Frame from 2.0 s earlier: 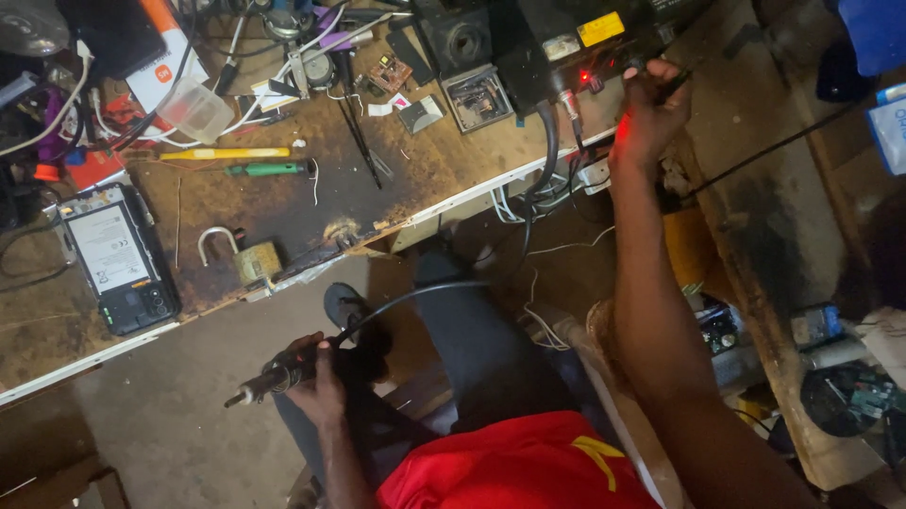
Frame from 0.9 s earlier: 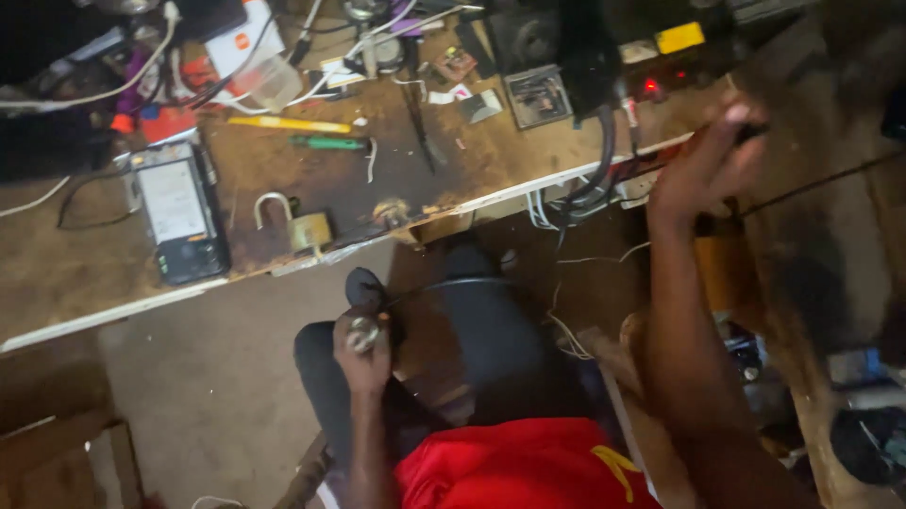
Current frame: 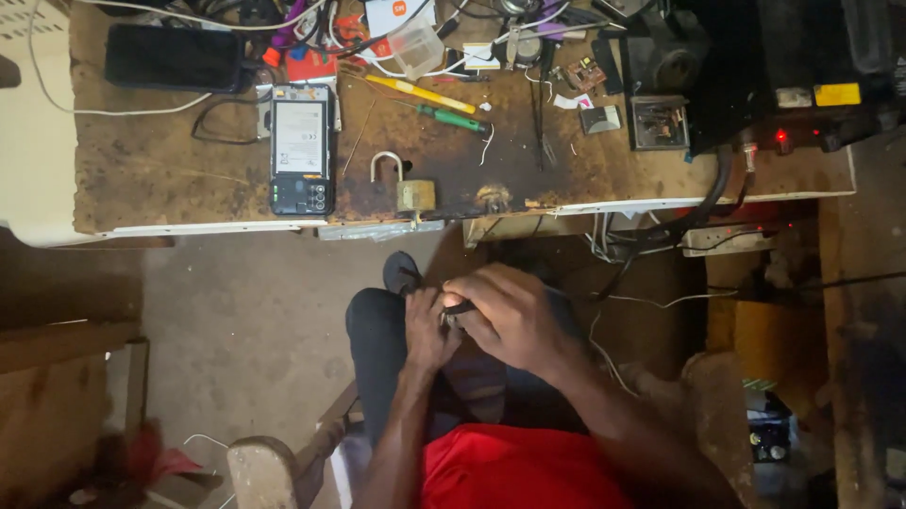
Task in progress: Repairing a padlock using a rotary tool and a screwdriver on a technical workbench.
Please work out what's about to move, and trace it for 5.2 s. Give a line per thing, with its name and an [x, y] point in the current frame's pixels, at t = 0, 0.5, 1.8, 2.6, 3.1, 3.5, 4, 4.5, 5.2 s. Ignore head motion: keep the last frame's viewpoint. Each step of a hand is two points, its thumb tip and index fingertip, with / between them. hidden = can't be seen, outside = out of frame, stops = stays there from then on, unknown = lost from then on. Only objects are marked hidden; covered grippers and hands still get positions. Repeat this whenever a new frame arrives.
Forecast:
black curved-tip tweezers: [459, 308] [456, 312] [430, 327] [423, 330] [427, 327] [419, 316] [430, 318] [415, 319] [489, 300]
left hand: [455, 320]/[454, 306] [454, 313]/[451, 308] [447, 310]/[449, 311] [440, 305]/[448, 317] [449, 300]/[445, 314] [447, 310]/[451, 308] [441, 310]/[449, 309] [456, 308]/[449, 302] [453, 310]/[440, 293]
right hand: [447, 302]/[443, 294] [441, 305]/[436, 299] [419, 323]/[419, 305] [421, 327]/[415, 306] [417, 322]/[413, 305] [416, 308]/[414, 292] [422, 313]/[417, 300] [412, 312]/[411, 298] [482, 296]/[477, 286]

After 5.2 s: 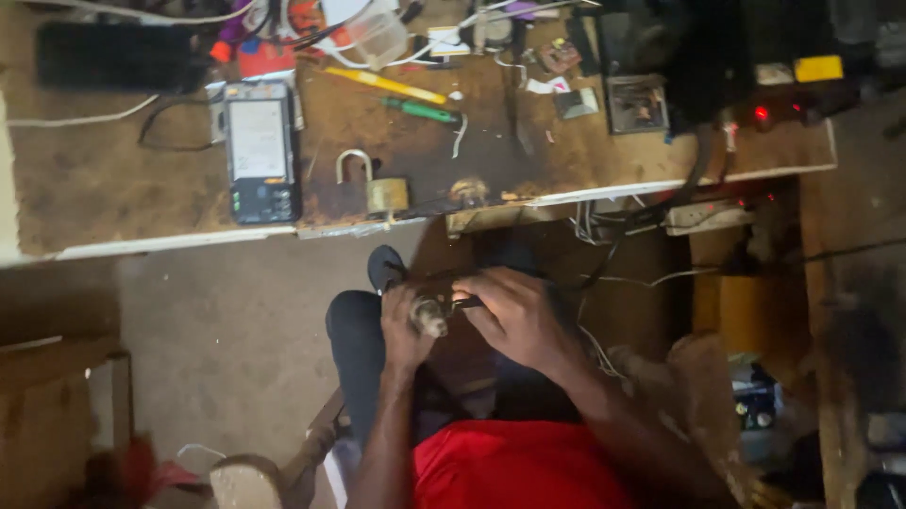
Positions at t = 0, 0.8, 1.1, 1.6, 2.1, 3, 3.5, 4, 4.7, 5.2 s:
black corded hot-air handpiece with metal nozzle: [429, 312] [368, 308] [368, 307] [425, 317] [429, 320] [437, 327] [394, 313] stops
black curved-tip tweezers: [469, 301] [826, 163] [803, 161] [648, 251] [456, 363] [470, 336] [644, 244] [781, 170] stops
left hand: [436, 307]/[422, 292] [412, 289]/[401, 282] [411, 288]/[399, 282] [448, 297]/[434, 291] [430, 344]/[435, 296] [462, 343]/[434, 296] [428, 293]/[419, 285] stops
right hand: [461, 297]/[456, 288] [807, 141]/[816, 120] [793, 139]/[815, 116] [573, 267]/[555, 281] [442, 344]/[439, 328] [462, 319]/[455, 307] [772, 174]/[757, 164] [781, 145]/[805, 122] [768, 148]/[803, 117] [777, 146]/[807, 119]

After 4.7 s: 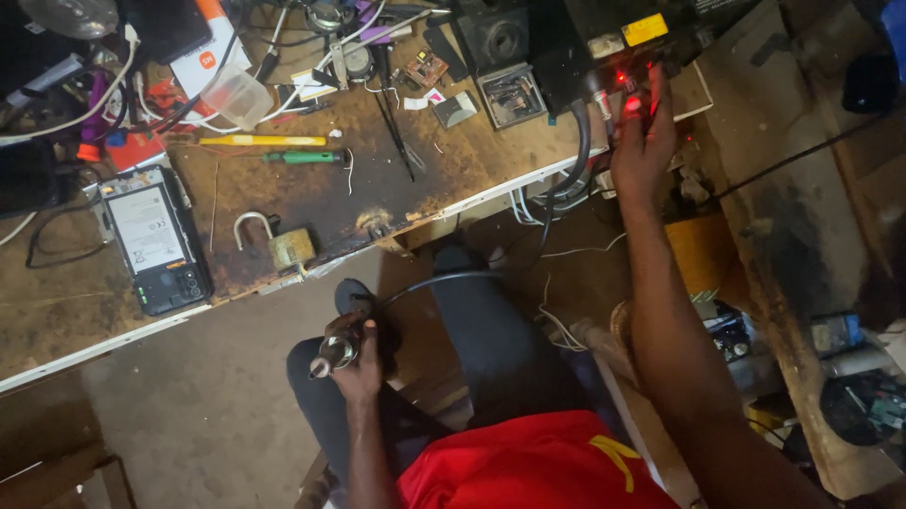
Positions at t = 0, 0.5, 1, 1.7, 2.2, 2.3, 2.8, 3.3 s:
black curved-tip tweezers: [647, 120] [649, 122] [637, 124] [627, 160] [442, 224] [399, 209] [287, 129] [313, 122]
right hand: [639, 106]/[661, 69] [643, 103]/[661, 72] [626, 106]/[641, 73] [609, 132]/[605, 115] [421, 231]/[412, 212] [386, 221]/[379, 200] [322, 148]/[292, 125] [465, 302]/[453, 292]

